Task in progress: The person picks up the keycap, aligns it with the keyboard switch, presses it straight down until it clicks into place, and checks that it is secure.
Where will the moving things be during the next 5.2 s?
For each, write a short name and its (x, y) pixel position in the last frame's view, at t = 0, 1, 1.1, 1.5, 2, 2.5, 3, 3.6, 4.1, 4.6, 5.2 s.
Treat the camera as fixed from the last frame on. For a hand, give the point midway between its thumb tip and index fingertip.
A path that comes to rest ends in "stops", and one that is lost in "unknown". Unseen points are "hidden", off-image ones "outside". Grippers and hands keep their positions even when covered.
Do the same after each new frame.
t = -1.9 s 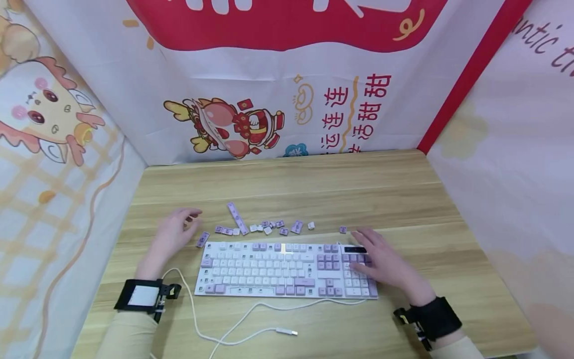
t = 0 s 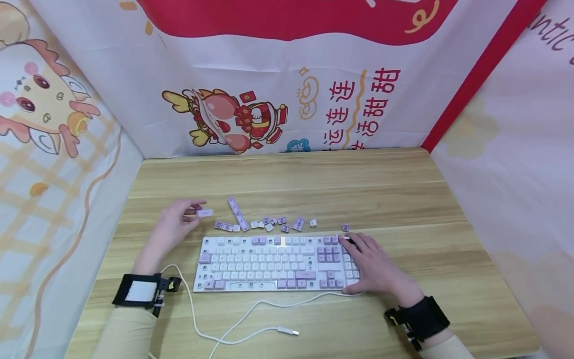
wide purple Shift keycap: (205, 213) (204, 214) (203, 221) (203, 244) (202, 269) (205, 273) stops
left hand: (199, 212) (205, 215) (204, 223) (194, 247) (199, 268) (201, 273) stops

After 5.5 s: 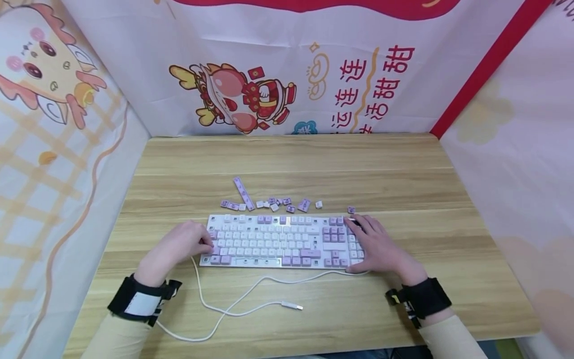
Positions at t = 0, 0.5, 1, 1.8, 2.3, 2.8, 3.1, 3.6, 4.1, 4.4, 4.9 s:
small square purple keycap: (224, 203) (224, 203) (224, 203) (224, 203) (224, 203) (224, 205) (224, 205) (225, 204) (225, 200) (228, 194) (229, 191)
left hand: (209, 251) (204, 248) (205, 249) (219, 209) (221, 202) (223, 203) (224, 207) (225, 207) (225, 200) (225, 196) (227, 188)

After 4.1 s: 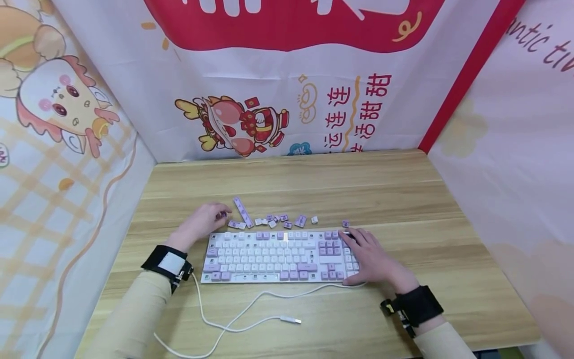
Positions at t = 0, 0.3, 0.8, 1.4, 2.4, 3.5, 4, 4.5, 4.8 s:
small square purple keycap: (226, 215) (229, 209) (229, 206) (228, 205) (211, 224) (214, 230) stops
left hand: (226, 216) (226, 212) (227, 205) (228, 206) (211, 223) (212, 230) stops

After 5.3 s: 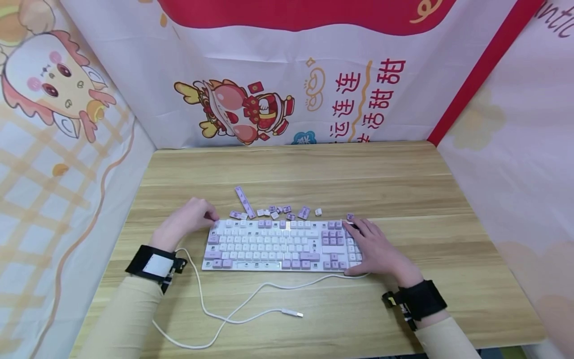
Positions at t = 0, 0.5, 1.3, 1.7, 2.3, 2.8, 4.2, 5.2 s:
medium-width purple keycap: (235, 214) (235, 214) (235, 214) (235, 214) (235, 214) (235, 215) (236, 213) (231, 202)
left hand: (213, 223) (213, 224) (214, 226) (215, 225) (216, 219) (233, 216) (235, 215) (231, 204)

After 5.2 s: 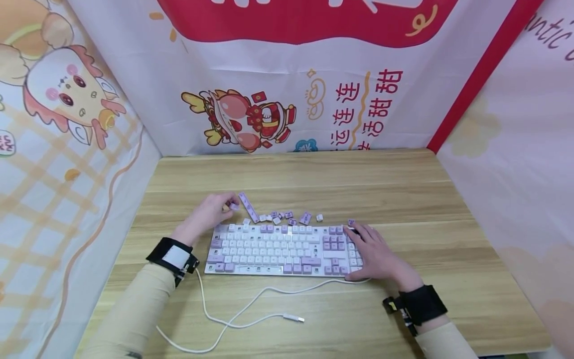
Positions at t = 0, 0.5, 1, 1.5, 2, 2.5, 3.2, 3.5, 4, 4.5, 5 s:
medium-width purple keycap: (234, 206) (235, 206) (229, 211) (220, 222) (215, 239) (216, 249) stops
left hand: (234, 208) (235, 206) (229, 211) (218, 222) (213, 238) (213, 249) (213, 248) (213, 248) (214, 244) (218, 247) (216, 249)

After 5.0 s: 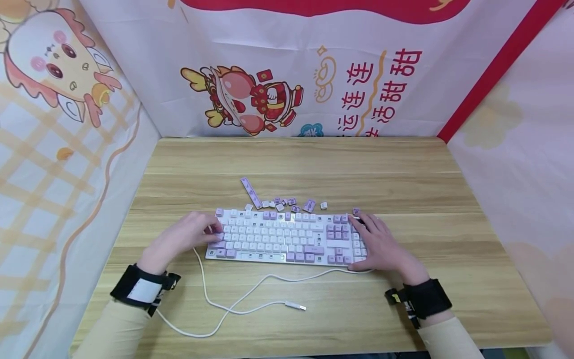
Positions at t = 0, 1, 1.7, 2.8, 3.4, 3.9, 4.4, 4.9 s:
left hand: (217, 237) (216, 237) (214, 237) (213, 234) (210, 233) (209, 233) (214, 208) (239, 195)

